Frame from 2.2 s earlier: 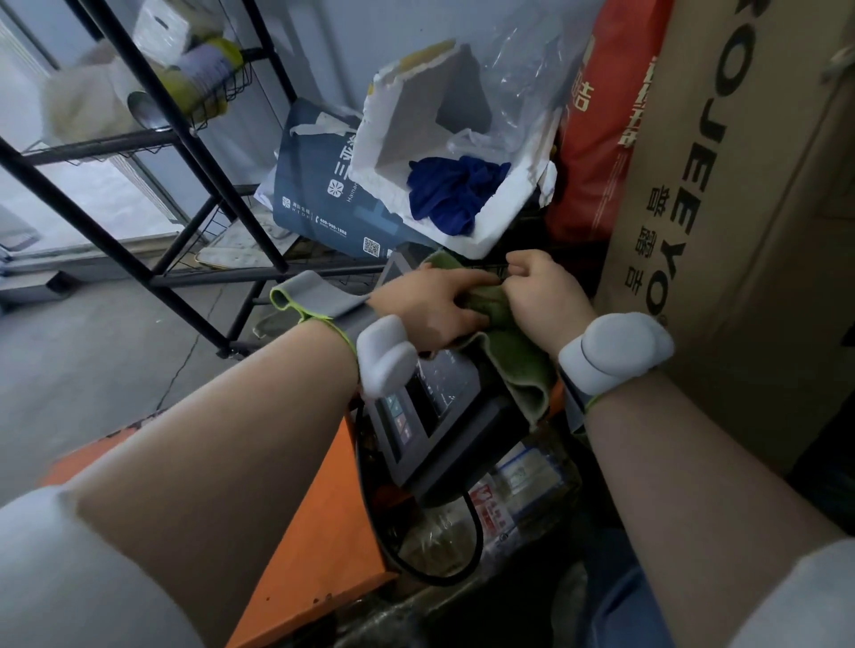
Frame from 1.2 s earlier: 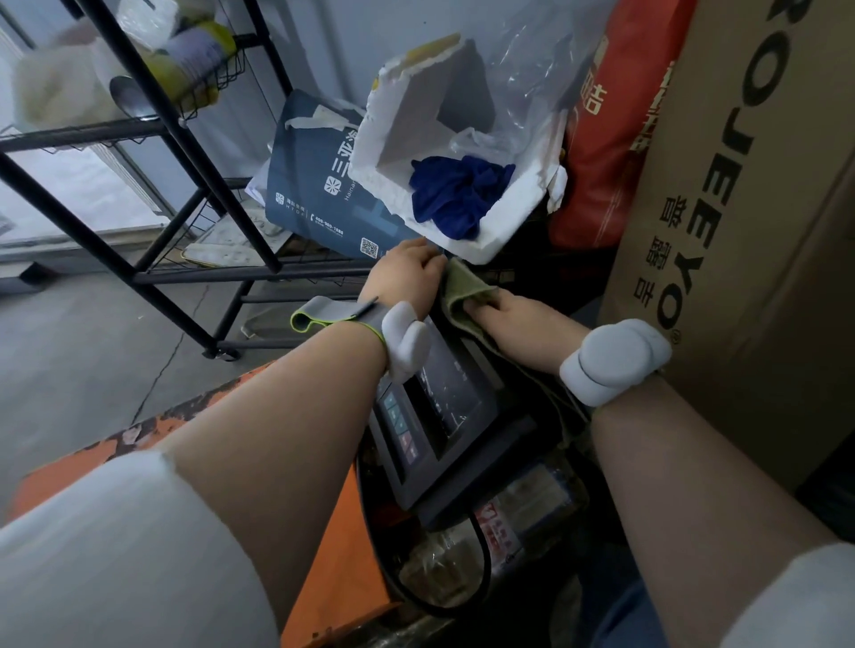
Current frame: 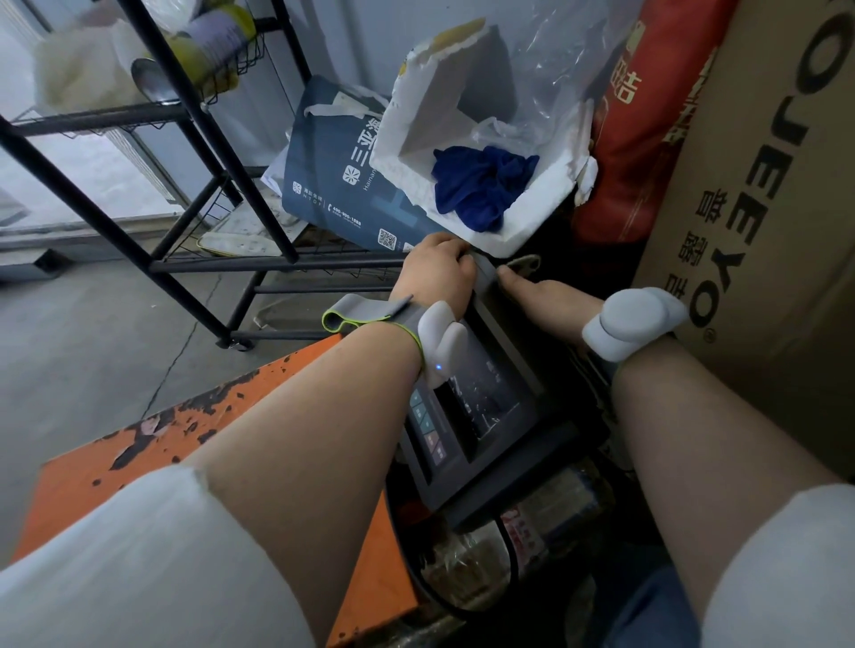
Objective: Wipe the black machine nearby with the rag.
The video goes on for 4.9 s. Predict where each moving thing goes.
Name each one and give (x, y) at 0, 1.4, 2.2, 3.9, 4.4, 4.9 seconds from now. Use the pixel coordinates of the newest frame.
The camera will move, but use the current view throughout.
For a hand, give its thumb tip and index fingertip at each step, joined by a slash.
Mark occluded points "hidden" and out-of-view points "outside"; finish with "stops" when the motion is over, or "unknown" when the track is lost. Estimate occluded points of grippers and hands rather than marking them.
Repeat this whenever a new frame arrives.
green rag: (522, 266) hidden (535, 291) (562, 307) (524, 312) hidden
left hand: (460, 252)/(466, 243) (461, 251)/(466, 240) (463, 249)/(465, 234) (520, 289)/(530, 269) stops

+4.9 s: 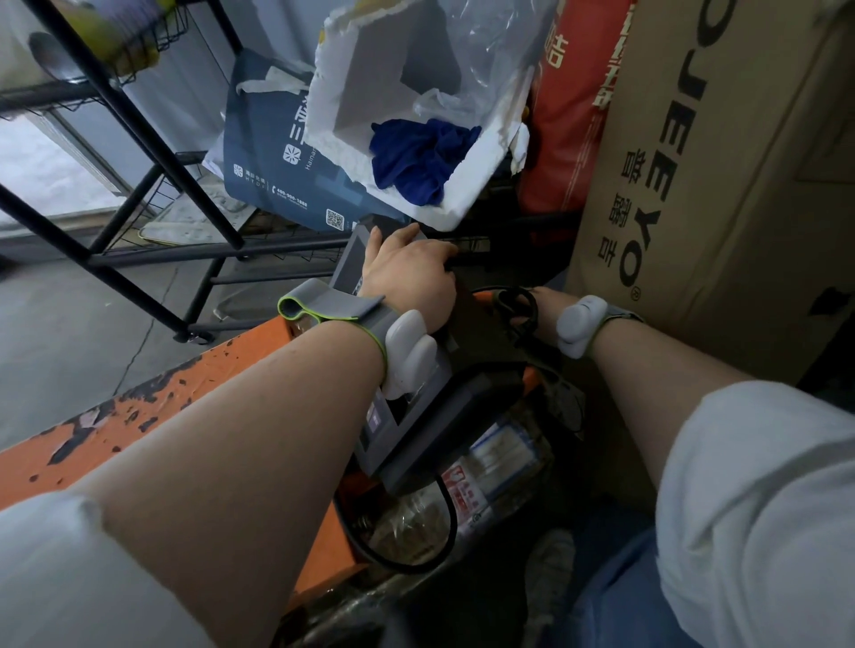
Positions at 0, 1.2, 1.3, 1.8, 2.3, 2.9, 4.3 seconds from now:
green rag: hidden (567, 388) (561, 353) (468, 235) (320, 181) (380, 202) (345, 254)
left hand: (443, 260)/(459, 237) (442, 261)/(452, 238) (453, 256)/(452, 228) (466, 193)/(472, 182) (295, 177)/(295, 132) (371, 198)/(365, 201) (336, 254)/(336, 238)
right hand: (523, 323)/(520, 306) (543, 345)/(557, 341) (562, 292)/(569, 292) (477, 185)/(492, 177) (429, 219)/(430, 203) (386, 272)/(397, 234) (380, 272)/(399, 230)

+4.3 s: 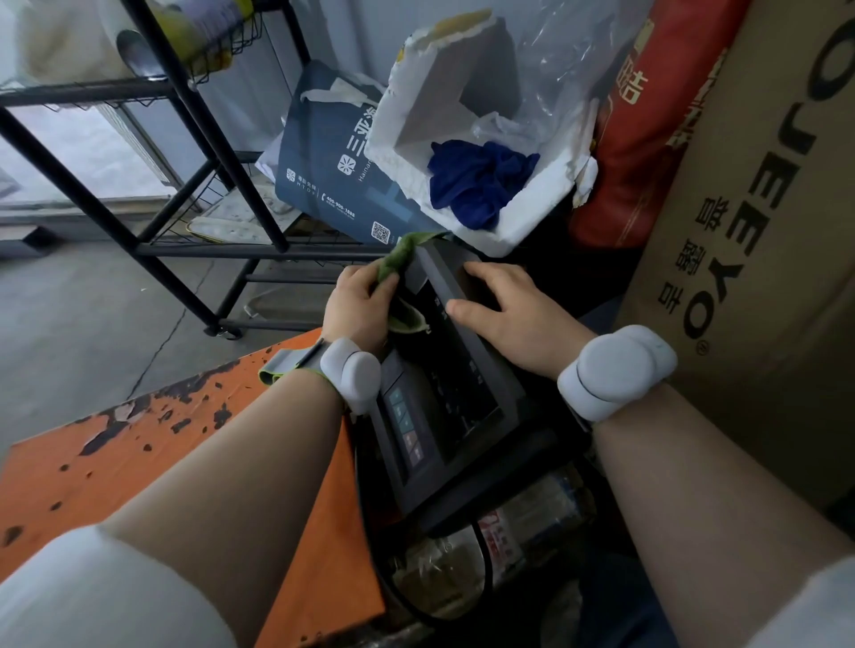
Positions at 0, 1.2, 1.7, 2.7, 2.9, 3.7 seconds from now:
green rag: (401, 274) (398, 278) (398, 295) (427, 252) (411, 258) (395, 290)
left hand: (392, 273)/(393, 257) (382, 318)/(388, 273) (377, 297)/(393, 264) (420, 233)/(423, 226) (415, 236)/(418, 243) (393, 268)/(394, 273)

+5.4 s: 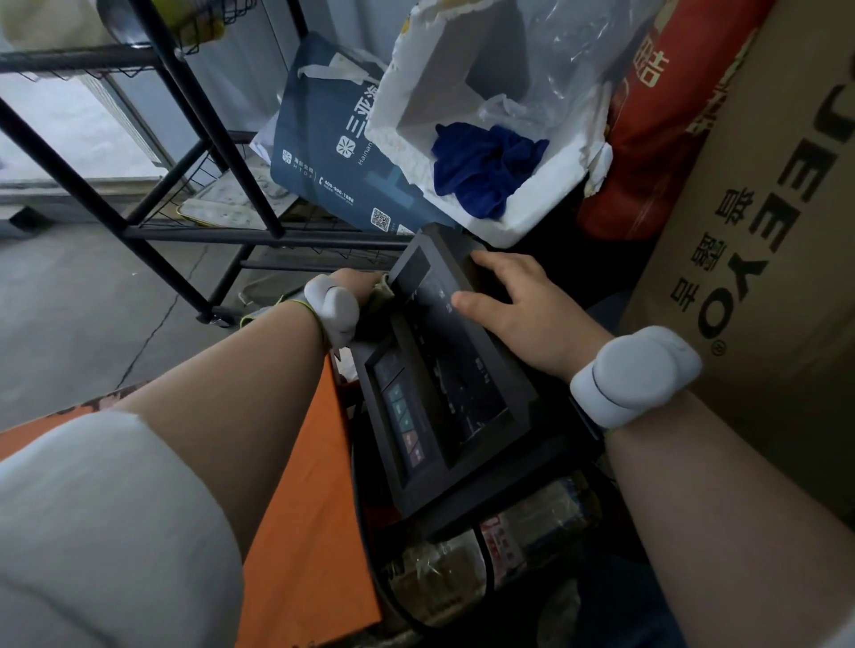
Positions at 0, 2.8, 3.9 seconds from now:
green rag: (382, 287) (345, 336) (461, 647)
left hand: (368, 279)/(364, 291) (355, 302)/(338, 307) (363, 532)/(368, 517)
right hand: (450, 290)/(469, 244) (450, 291)/(468, 248) (462, 646)/(458, 557)

